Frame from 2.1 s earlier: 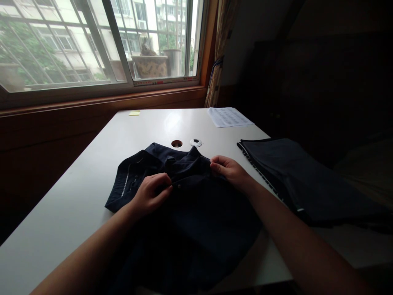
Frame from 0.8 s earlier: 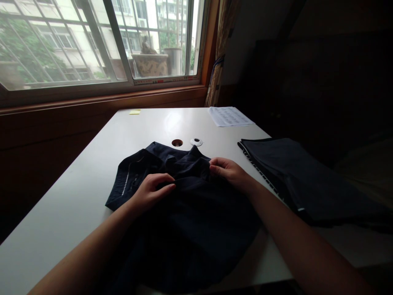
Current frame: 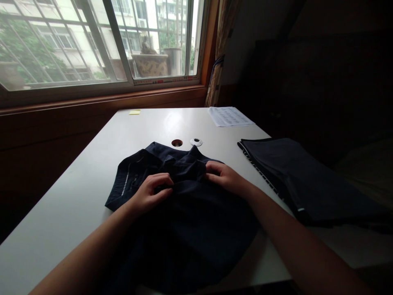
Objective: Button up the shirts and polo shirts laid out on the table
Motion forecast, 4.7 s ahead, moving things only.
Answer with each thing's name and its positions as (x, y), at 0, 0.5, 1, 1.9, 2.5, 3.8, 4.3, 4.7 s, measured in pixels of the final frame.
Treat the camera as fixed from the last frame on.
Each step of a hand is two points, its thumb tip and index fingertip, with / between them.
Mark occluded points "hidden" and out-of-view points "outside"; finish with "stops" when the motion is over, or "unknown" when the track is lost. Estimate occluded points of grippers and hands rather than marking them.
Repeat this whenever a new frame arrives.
left hand: (174, 189)/(171, 192) (171, 188)/(182, 179) (193, 197)/(189, 186) (189, 191)/(187, 191) (189, 191)/(189, 190) (188, 193)/(188, 194) stops
right hand: (204, 176)/(204, 177) (204, 174)/(205, 172) (198, 183)/(199, 180) (196, 188)/(197, 190) (196, 187)/(199, 189) (197, 184)/(201, 187) (197, 185)/(202, 188) (202, 174)/(205, 178)

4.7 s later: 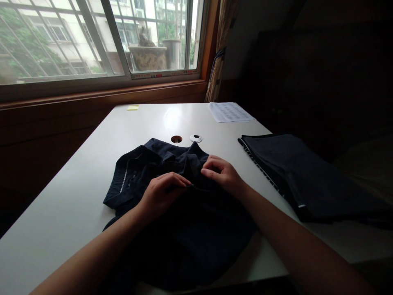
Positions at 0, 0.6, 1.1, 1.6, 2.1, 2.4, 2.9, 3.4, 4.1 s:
navy button-up shirt: (181, 212) (180, 212) (180, 206) (180, 207) (179, 211) (179, 205) (177, 204) (176, 186) (171, 185)
left hand: (188, 190)/(187, 191) (185, 191)/(187, 186) (164, 175)/(171, 175) (163, 173)/(169, 173) (179, 186)/(185, 179) (163, 167)/(168, 158) (141, 164)/(142, 150) (130, 159)/(134, 156) (157, 169)/(156, 148)
right hand: (202, 171)/(205, 175) (214, 158)/(215, 163) (238, 142)/(237, 143) (222, 149)/(222, 148) (200, 212)/(194, 199) (212, 175)/(216, 179) (205, 177)/(205, 167) (257, 140)/(261, 135) (258, 143)/(257, 138)

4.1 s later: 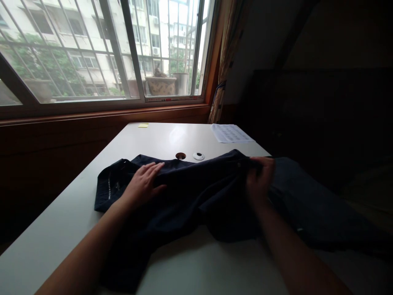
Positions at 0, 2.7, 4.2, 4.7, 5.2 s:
navy button-up shirt: (175, 198) (83, 198) (77, 199) stops
grey polo shirt with white trim: (309, 198) (309, 198) (264, 189) (245, 191) (186, 200)
left hand: (162, 182)/(164, 163) (110, 179)/(108, 166) (121, 188)/(121, 175) (134, 193)/(142, 183) (142, 204)/(156, 196)
right hand: (253, 165)/(251, 160) (232, 165)/(232, 156) (220, 183)/(220, 179) (206, 189)/(205, 191) (178, 224)/(175, 217)

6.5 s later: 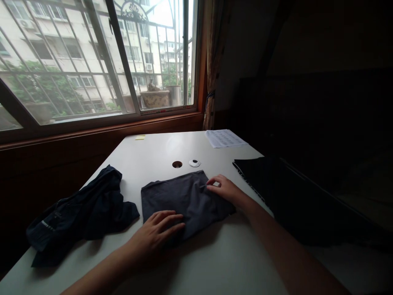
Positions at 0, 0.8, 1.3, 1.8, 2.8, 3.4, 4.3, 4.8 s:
grey polo shirt with white trim: (183, 205) (193, 205) (174, 202) (166, 205) (178, 193) (189, 213) (189, 218) (190, 218)
left hand: (174, 248)/(185, 226) (196, 207)/(202, 203) (106, 174)/(107, 168) (101, 187)/(101, 171) (141, 210)/(143, 205) (159, 200)/(165, 199) (167, 212)/(171, 202) (179, 240)/(194, 235)
right hand: (209, 187)/(208, 185) (227, 175)/(231, 183) (207, 189)/(206, 181) (212, 195)/(206, 189) (218, 197)/(213, 195) (216, 186)/(206, 183) (203, 188)/(199, 184) (184, 203)/(178, 197)

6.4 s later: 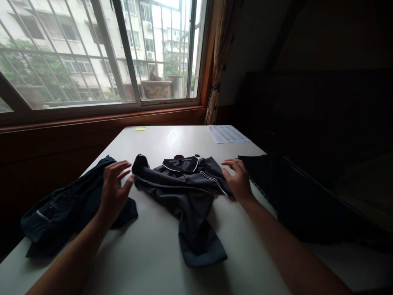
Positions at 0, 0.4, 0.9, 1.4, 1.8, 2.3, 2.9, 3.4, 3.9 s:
grey polo shirt with white trim: (187, 197) (188, 203) (187, 222) (187, 224) stops
right hand: (224, 170)/(221, 166) (197, 206)/(190, 193) (196, 204)/(192, 202) (194, 192)/(190, 188) (195, 190)/(193, 190) (197, 190)/(194, 187) (200, 188)/(197, 187) (195, 191)/(193, 189) (194, 190)/(195, 189)

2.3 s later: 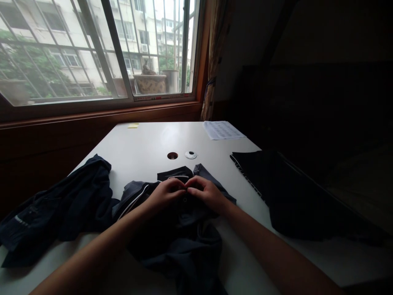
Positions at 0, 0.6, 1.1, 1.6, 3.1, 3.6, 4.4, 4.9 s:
left hand: (187, 191)/(186, 188) (183, 187)/(181, 188) (183, 188)/(182, 188) (182, 188)/(181, 189) (183, 190)/(188, 186) (181, 189)/(186, 189) (176, 189)/(180, 180) (176, 191)/(181, 180)
right hand: (189, 189)/(186, 186) (191, 187)/(189, 186) (186, 190)/(184, 188) (185, 189)/(186, 188) (190, 186)/(190, 185) (193, 183)/(194, 182) (195, 186)/(191, 186) (195, 188)/(192, 188)

